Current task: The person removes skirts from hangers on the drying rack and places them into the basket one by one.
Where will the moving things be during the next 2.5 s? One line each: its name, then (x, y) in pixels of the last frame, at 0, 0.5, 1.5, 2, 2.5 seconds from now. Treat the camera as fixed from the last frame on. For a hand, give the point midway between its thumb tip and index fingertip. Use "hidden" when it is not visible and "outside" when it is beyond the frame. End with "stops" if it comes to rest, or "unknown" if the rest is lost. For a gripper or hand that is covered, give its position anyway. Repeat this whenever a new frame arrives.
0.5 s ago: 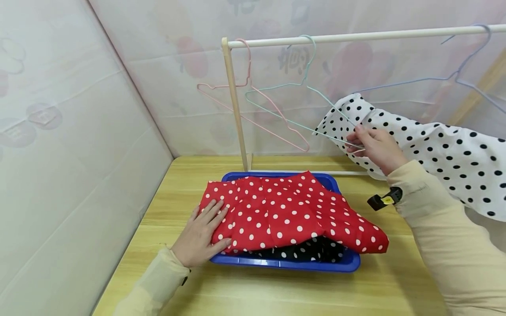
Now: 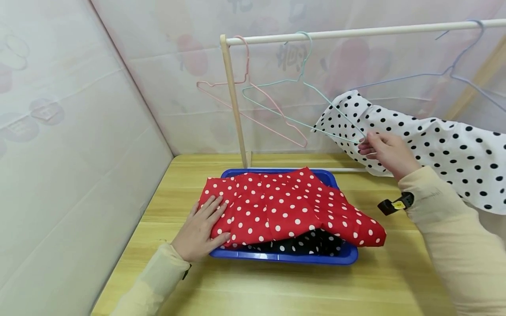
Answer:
white polka-dot skirt: (429, 149) (429, 149) (409, 146) (423, 161) (432, 160)
right hand: (371, 137) (419, 123) outside stops

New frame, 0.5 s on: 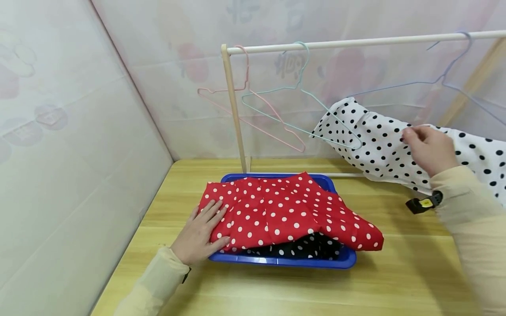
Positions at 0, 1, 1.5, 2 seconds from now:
white polka-dot skirt: (403, 154) (403, 151) (418, 167) (426, 165)
right hand: (414, 130) (503, 115) stops

